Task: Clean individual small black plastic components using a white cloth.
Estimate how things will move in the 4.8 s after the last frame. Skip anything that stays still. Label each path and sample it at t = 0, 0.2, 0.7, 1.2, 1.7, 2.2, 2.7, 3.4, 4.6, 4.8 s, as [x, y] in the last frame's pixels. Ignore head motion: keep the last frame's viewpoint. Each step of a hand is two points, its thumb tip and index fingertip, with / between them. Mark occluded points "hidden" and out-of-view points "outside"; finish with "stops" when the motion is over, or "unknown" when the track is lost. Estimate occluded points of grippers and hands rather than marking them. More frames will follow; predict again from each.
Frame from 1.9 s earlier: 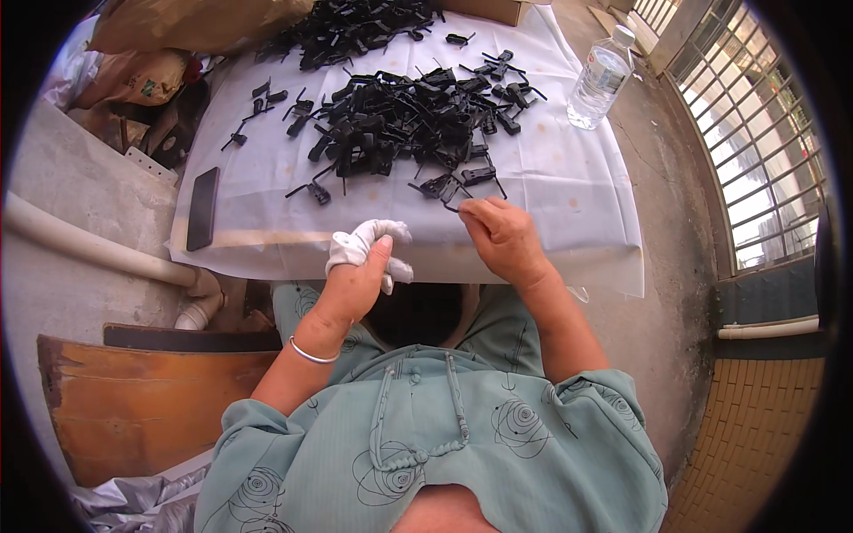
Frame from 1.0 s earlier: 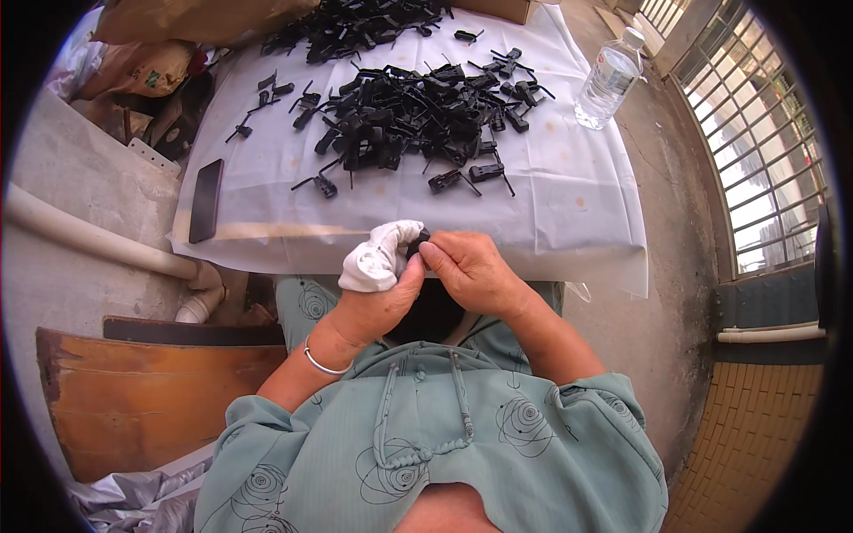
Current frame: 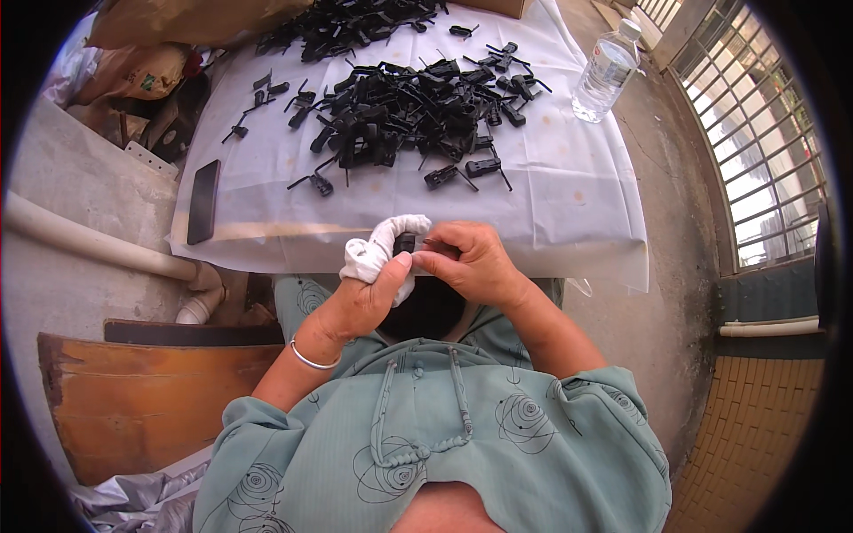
small black plastic component: [440, 176] [440, 176] [440, 176] [440, 176] [440, 269] [406, 240] [418, 257] [410, 239] [422, 252] hidden
left hand: [409, 255]/[423, 228] [405, 255]/[415, 231] [407, 264]/[410, 228] [381, 234]/[386, 207] [420, 307]/[429, 292] [402, 227]/[403, 220] [409, 246]/[414, 226] [419, 254]/[409, 222] [417, 259]/[421, 230] [415, 247]/[410, 221]
right hand: [418, 256]/[423, 250] [416, 253]/[425, 256] [444, 223]/[455, 230] [470, 191]/[477, 186] [446, 259]/[446, 251] [392, 299]/[391, 289] [406, 243]/[421, 231] [419, 237]/[422, 251] [447, 226]/[460, 234] [489, 190]/[500, 196]

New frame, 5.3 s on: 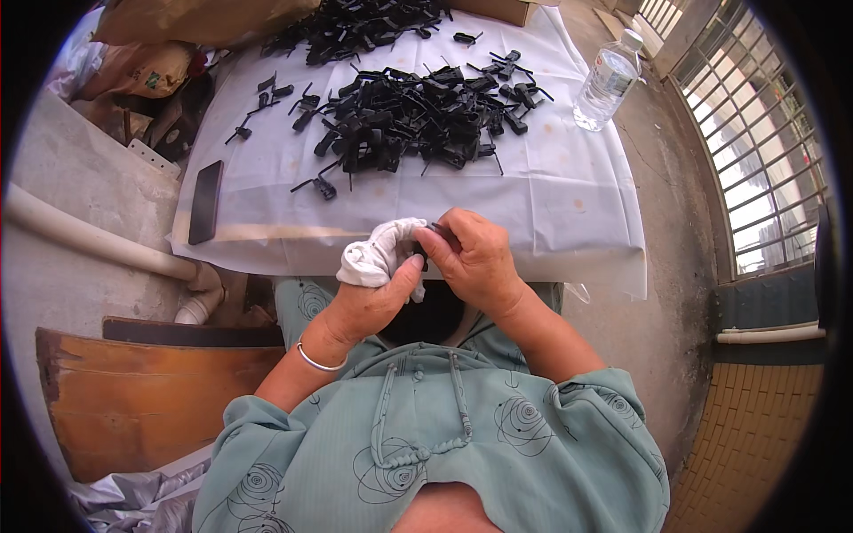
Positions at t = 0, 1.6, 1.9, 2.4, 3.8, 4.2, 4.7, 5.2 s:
small black plastic component: hidden hidden [440, 174] [438, 249] [400, 244] [402, 249] [402, 259] hidden
small black plastic component: hidden hidden hidden [424, 171] [424, 171] [424, 171] [424, 171] [401, 193]
left hand: [420, 258]/[422, 229] [411, 262]/[417, 234] [407, 255]/[403, 227] [419, 248]/[426, 230] [402, 254]/[409, 225] [407, 264]/[417, 241] [408, 271]/[413, 241] [369, 212]/[380, 205]
right hand: [420, 238]/[440, 239] [423, 237]/[430, 243] [451, 188]/[459, 168] [444, 264]/[440, 245] [416, 257]/[419, 246] [415, 254]/[429, 253] [415, 249]/[428, 257] [420, 219]/[426, 210]

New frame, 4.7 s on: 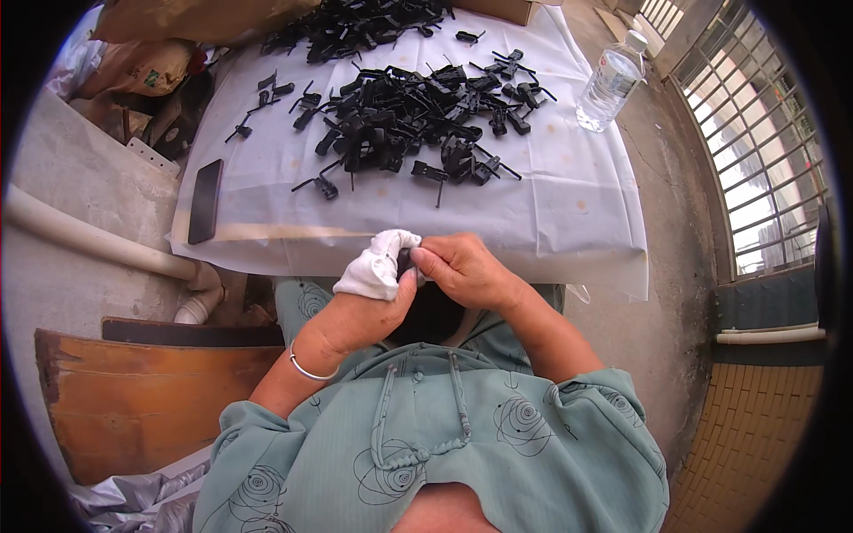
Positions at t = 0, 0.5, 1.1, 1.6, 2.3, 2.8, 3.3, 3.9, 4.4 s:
small black plastic component: [428, 171] [405, 193] [401, 225] [407, 238] [412, 243] [409, 249] hidden hidden hidden
small black plastic component: hidden hidden hidden hidden hidden hidden [451, 192] [414, 250] [423, 248]
left hand: [412, 272]/[416, 241] [372, 212]/[383, 205] [394, 226]/[393, 207] [407, 250]/[406, 223] [414, 254]/[422, 226] [414, 265]/[420, 236] [412, 247]/[411, 220] [410, 252]/[409, 239] [413, 250]/[411, 222]
right hand: [419, 249]/[431, 258] [423, 219]/[429, 210] [408, 252]/[423, 236] [412, 242]/[423, 253] [424, 252]/[426, 235] [418, 253]/[425, 263] [482, 198]/[492, 201] [440, 255]/[447, 252] [411, 243]/[434, 248]

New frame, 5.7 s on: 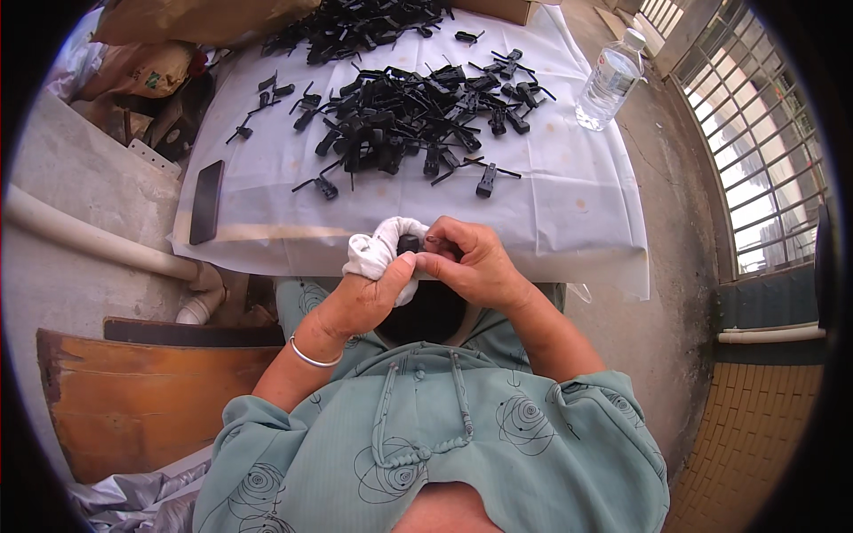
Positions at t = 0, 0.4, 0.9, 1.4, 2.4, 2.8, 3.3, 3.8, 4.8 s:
small black plastic component: [486, 181] [486, 181] [460, 200] [412, 233] [387, 230] [397, 239] hidden hidden hidden
small black plastic component: [449, 159] [449, 159] [449, 159] [449, 159] [449, 159] [449, 159] [449, 159] [398, 230] [420, 253]
left hand: [412, 259]/[424, 237] [409, 258]/[416, 234] [415, 251]/[412, 220] [407, 241]/[407, 221] [395, 237]/[398, 209] [405, 254]/[413, 228] [406, 258]/[410, 234] [391, 222]/[398, 210] [409, 251]/[414, 235]
right hand: [418, 259]/[426, 248] [415, 252]/[424, 262] [470, 206]/[468, 192] [413, 253]/[427, 247] [424, 257]/[422, 242] [415, 252]/[422, 253] [466, 178]/[472, 173] [417, 264]/[421, 250] [407, 242]/[424, 239]

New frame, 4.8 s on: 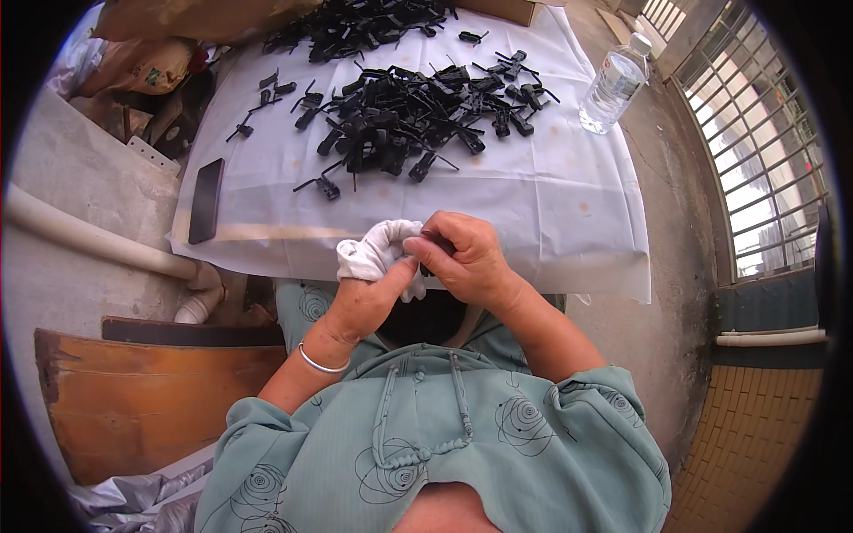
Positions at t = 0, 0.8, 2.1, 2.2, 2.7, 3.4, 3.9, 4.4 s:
small black plastic component: [426, 256] [408, 240] [391, 243] [396, 245] hidden hidden hidden hidden
small black plastic component: [421, 168] [421, 168] [421, 168] [421, 168] [421, 168] [427, 281] [399, 233] [405, 236]
left hand: [414, 254]/[420, 237] [409, 258]/[408, 228] [399, 258]/[409, 231] [400, 258]/[410, 230] [408, 264]/[408, 237] [416, 297]/[430, 274] [400, 231]/[403, 217] [407, 251]/[406, 229]
right hand: [412, 244]/[429, 242] [420, 246]/[427, 258] [413, 255]/[422, 261] [412, 254]/[421, 263] [453, 175]/[463, 173] [455, 264]/[460, 263] [418, 273]/[421, 246] [415, 241]/[422, 252]

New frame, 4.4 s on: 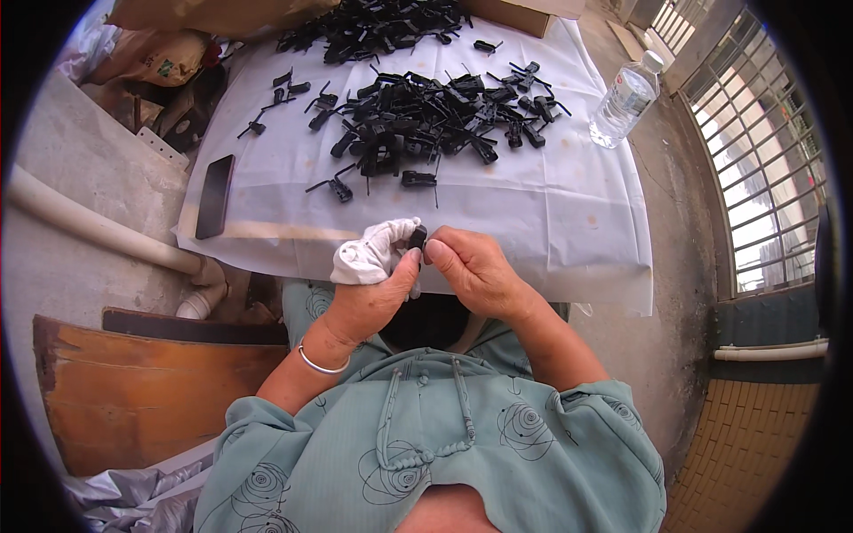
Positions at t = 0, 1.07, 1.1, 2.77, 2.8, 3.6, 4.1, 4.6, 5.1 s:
small black plastic component: [418, 179] [418, 179] [418, 179] [391, 221] [392, 225] [416, 248] [408, 246] [410, 254] [387, 232]
left hand: [418, 256]/[417, 233] [410, 255]/[419, 226] [407, 253]/[417, 224] [397, 226]/[388, 204] [401, 226]/[394, 207] [414, 265]/[415, 235] [407, 262]/[409, 235] [411, 262]/[414, 233] [400, 248]/[402, 217]
right hand: [426, 245]/[432, 257] [434, 263]/[434, 254] [438, 263]/[439, 256] [438, 234]/[428, 226] [435, 242]/[424, 233] [414, 245]/[429, 250] [413, 252]/[424, 264] [415, 248]/[415, 270] [427, 265]/[426, 256]

